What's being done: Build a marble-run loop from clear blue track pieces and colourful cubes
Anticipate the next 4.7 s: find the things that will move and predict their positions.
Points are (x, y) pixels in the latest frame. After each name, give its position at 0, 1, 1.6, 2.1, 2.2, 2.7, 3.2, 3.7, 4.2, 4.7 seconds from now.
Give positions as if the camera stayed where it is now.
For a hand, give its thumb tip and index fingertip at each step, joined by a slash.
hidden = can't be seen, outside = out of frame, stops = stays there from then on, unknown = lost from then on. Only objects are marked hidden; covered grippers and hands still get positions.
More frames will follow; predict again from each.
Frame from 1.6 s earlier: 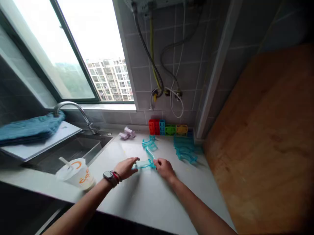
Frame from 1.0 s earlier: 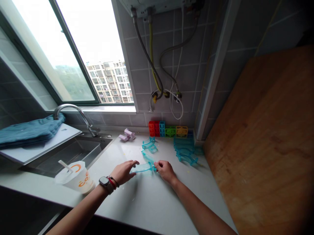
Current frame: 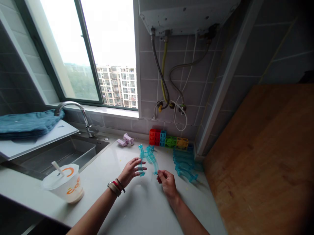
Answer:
clear blue wavy track piece: (142, 161) (140, 165) (140, 168) (134, 163) (135, 163) (136, 164) (138, 165) (141, 168) (145, 170) (145, 170)
clear blue wavy track piece: (154, 163) (152, 169) (152, 175) (155, 172) (156, 172) (158, 168) (156, 174) (156, 173) (150, 172) (150, 172)
left hand: (142, 160)/(142, 161) (142, 163)/(141, 165) (142, 164)/(143, 167) (135, 158)/(140, 160) (136, 158)/(141, 161) (137, 159)/(141, 164) (139, 160)/(141, 165) (143, 165)/(145, 166) (145, 169)/(147, 171) (146, 169)/(147, 172)
right hand: (158, 170)/(158, 177) (154, 174)/(153, 181) (151, 178)/(151, 176) (155, 176)/(154, 174) (156, 175)/(154, 173) (157, 173)/(160, 167) (157, 173)/(158, 169) (155, 174)/(158, 167) (149, 182)/(151, 171) (149, 182)/(150, 174)

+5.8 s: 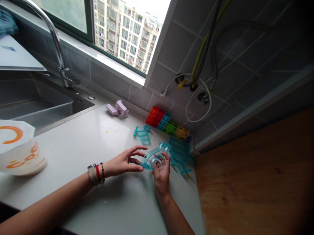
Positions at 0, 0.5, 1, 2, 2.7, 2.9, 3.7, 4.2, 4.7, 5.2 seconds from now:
clear blue wavy track piece: (154, 153) (151, 153) (153, 147) (150, 154) (150, 153) (150, 153) (151, 152) (148, 150) (148, 156) (179, 177)
clear blue wavy track piece: (157, 158) (154, 158) (152, 153) (153, 158) (152, 157) (152, 157) (151, 157) (147, 156) (147, 161) (174, 181)
left hand: (144, 169)/(148, 151) (145, 171)/(148, 158) (141, 154)/(139, 149) (143, 164)/(144, 154) (142, 159)/(143, 152) (142, 159)/(143, 153) (142, 163)/(144, 150) (138, 156)/(140, 141) (139, 161)/(143, 143) (140, 153)/(142, 147)
right hand: (154, 161)/(162, 153) (155, 161)/(160, 153) (153, 162)/(158, 150) (147, 168)/(147, 166) (148, 167)/(147, 167) (148, 167)/(147, 166) (144, 166)/(141, 163) (146, 166)/(143, 162) (147, 164)/(148, 152) (176, 176)/(179, 168)

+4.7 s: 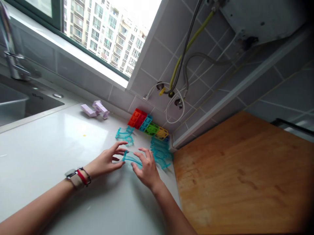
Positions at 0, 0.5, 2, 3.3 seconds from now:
clear blue wavy track piece: (133, 157) (161, 172) (162, 182) (166, 181)
clear blue wavy track piece: (132, 162) (158, 176) (157, 184) (161, 181)
left hand: (125, 162)/(128, 145) (126, 154)/(127, 149) (116, 151)/(121, 150) (115, 154)/(120, 154)
right hand: (133, 164)/(133, 153) (159, 172)/(161, 164) (158, 165)/(166, 162) (112, 191)/(108, 193)

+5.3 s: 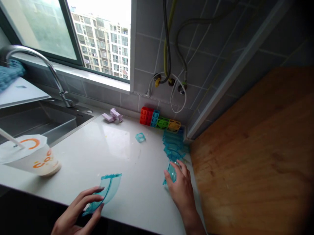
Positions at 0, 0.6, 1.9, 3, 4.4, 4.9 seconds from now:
clear blue wavy track piece: (174, 172) (175, 175) (163, 190) (160, 187) (183, 184) (174, 183)
clear blue wavy track piece: (169, 174) (170, 176) (160, 195) (158, 191) (178, 184) (167, 184)
clear blue curved track piece: (107, 191) (151, 167) (177, 166) (167, 168) (173, 162) (173, 162)
left hand: (101, 207)/(100, 198) (151, 177)/(150, 173) (169, 152)/(184, 159) (164, 164)/(170, 158) (139, 139)/(139, 142) (141, 144)/(141, 138)
right hand: (168, 170)/(171, 163) (177, 182)/(176, 173) (168, 194)/(164, 192) (168, 195)/(164, 192) (187, 188)/(187, 183) (176, 186)/(173, 182)

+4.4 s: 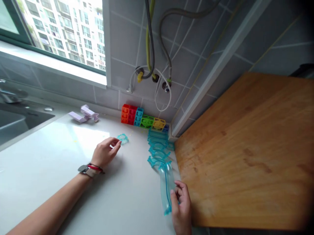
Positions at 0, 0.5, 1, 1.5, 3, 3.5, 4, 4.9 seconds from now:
clear blue wavy track piece: (170, 186) (161, 187) (160, 189) stops
clear blue wavy track piece: (164, 188) (155, 189) stops
small clear blue square connector: (123, 139) (123, 139) (122, 142) (133, 150) (171, 143) hidden hidden hidden
lilac snake twist puzzle: (84, 115) (84, 115) (84, 115) (84, 115) (84, 115) (84, 115) (85, 117) (126, 147)
left hand: (120, 144)/(120, 146) (123, 148)/(123, 141) (122, 146)/(121, 143) (131, 156)/(131, 147) (124, 145)/(125, 146) (128, 153)/(131, 151) unknown
right hand: (174, 190)/(173, 184) (163, 190)/(160, 186) (170, 190)/(167, 182) (136, 155)/(134, 142) (170, 144)/(170, 140) (110, 124)/(113, 120) (89, 117)/(92, 116) (123, 156)/(128, 150)

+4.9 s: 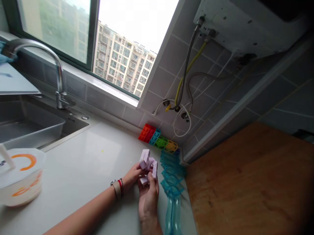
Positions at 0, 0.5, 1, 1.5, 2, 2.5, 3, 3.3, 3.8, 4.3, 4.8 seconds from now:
lilac snake twist puzzle: (148, 166) (136, 168) (138, 170) (141, 171) (153, 169) (148, 166) stops
left hand: (150, 173)/(150, 170) (142, 172)/(147, 174) (145, 180)/(152, 179) (140, 188)/(151, 182) (144, 184)/(146, 178) (145, 177)/(146, 176) (145, 176)/(146, 177) (144, 174)/(147, 176) (143, 172)/(146, 178) (143, 171)/(144, 175) (143, 172)/(143, 174)
right hand: (150, 175)/(151, 168) (137, 182)/(140, 173) (142, 184)/(135, 181) (150, 180)/(135, 190) (145, 179)/(145, 179) (143, 179)/(147, 175) (146, 180)/(149, 173) (147, 178)/(154, 176) (149, 177)/(152, 176) (150, 177)/(148, 176) (149, 176)/(146, 176)

